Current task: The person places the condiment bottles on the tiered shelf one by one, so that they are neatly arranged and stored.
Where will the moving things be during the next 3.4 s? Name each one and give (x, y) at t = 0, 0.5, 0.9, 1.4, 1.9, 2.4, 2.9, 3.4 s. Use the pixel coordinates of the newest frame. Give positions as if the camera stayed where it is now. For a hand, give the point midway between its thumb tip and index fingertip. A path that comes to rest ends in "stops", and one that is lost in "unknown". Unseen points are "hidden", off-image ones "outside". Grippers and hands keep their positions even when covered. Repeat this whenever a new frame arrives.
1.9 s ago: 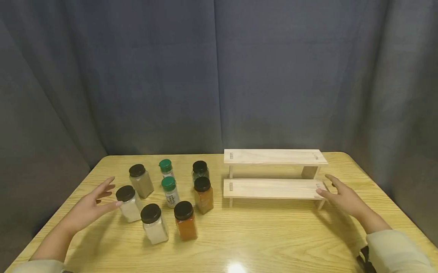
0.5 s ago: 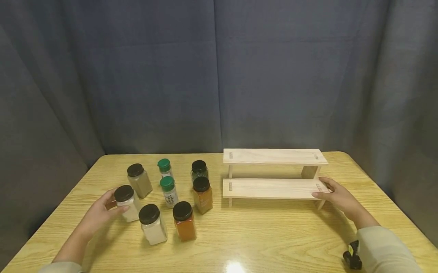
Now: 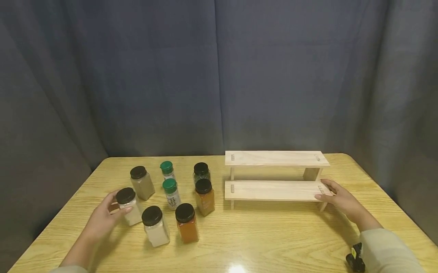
white spice jar with black lid: (129, 206) (122, 195) (136, 177) (166, 160) (210, 158) (248, 158) (273, 155) (296, 149)
left hand: (134, 194) (127, 182) (139, 165) (168, 151) (211, 148) (248, 147) (272, 145) (295, 138)

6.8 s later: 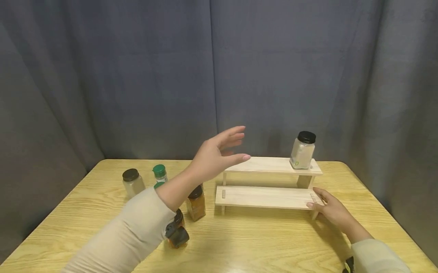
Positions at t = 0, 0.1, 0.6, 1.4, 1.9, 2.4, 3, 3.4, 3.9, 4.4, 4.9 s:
off-white spice jar with black lid: hidden hidden (145, 230) (145, 230) (145, 230) (145, 230) (145, 229) (145, 229) (142, 231) (132, 223) (127, 207)
left hand: (247, 141) (241, 143) (203, 155) (167, 187) (150, 200) (148, 211) (150, 215) (149, 217) (148, 218) (136, 209) (128, 195)

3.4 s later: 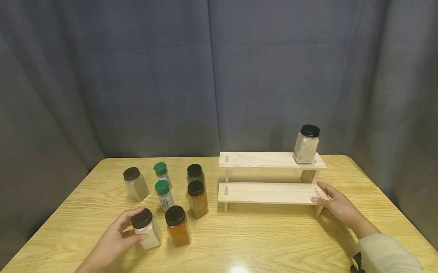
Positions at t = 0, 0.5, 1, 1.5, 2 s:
off-white spice jar with black lid: (146, 228) (144, 230) (133, 222) (127, 207) (134, 190)
left hand: (151, 216) (151, 216) (138, 208) (129, 194) (136, 179)

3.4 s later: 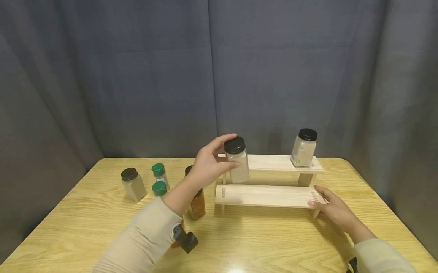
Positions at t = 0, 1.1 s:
off-white spice jar with black lid: (237, 160) (268, 151)
left hand: (238, 149) (269, 140)

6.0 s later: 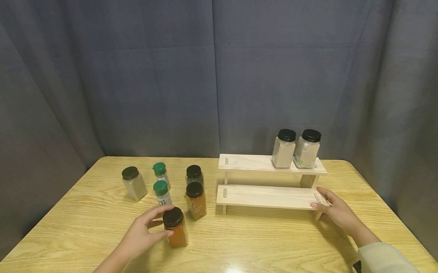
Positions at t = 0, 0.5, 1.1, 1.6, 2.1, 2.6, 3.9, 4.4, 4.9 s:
red-orange spice jar with black lid: (176, 227) (175, 227) (176, 227) (176, 227) (183, 213) (199, 196) (237, 157) (249, 152) (255, 150)
left hand: (178, 213) (178, 214) (178, 214) (179, 213) (184, 201) (198, 184) (236, 147) (248, 141) (256, 140)

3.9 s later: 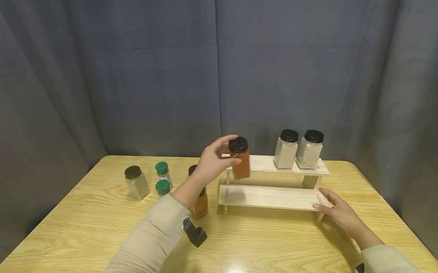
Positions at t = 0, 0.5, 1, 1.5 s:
red-orange spice jar with black lid: (240, 158) (251, 152) (257, 150) (263, 151)
left hand: (238, 148) (250, 141) (258, 140) (262, 139)

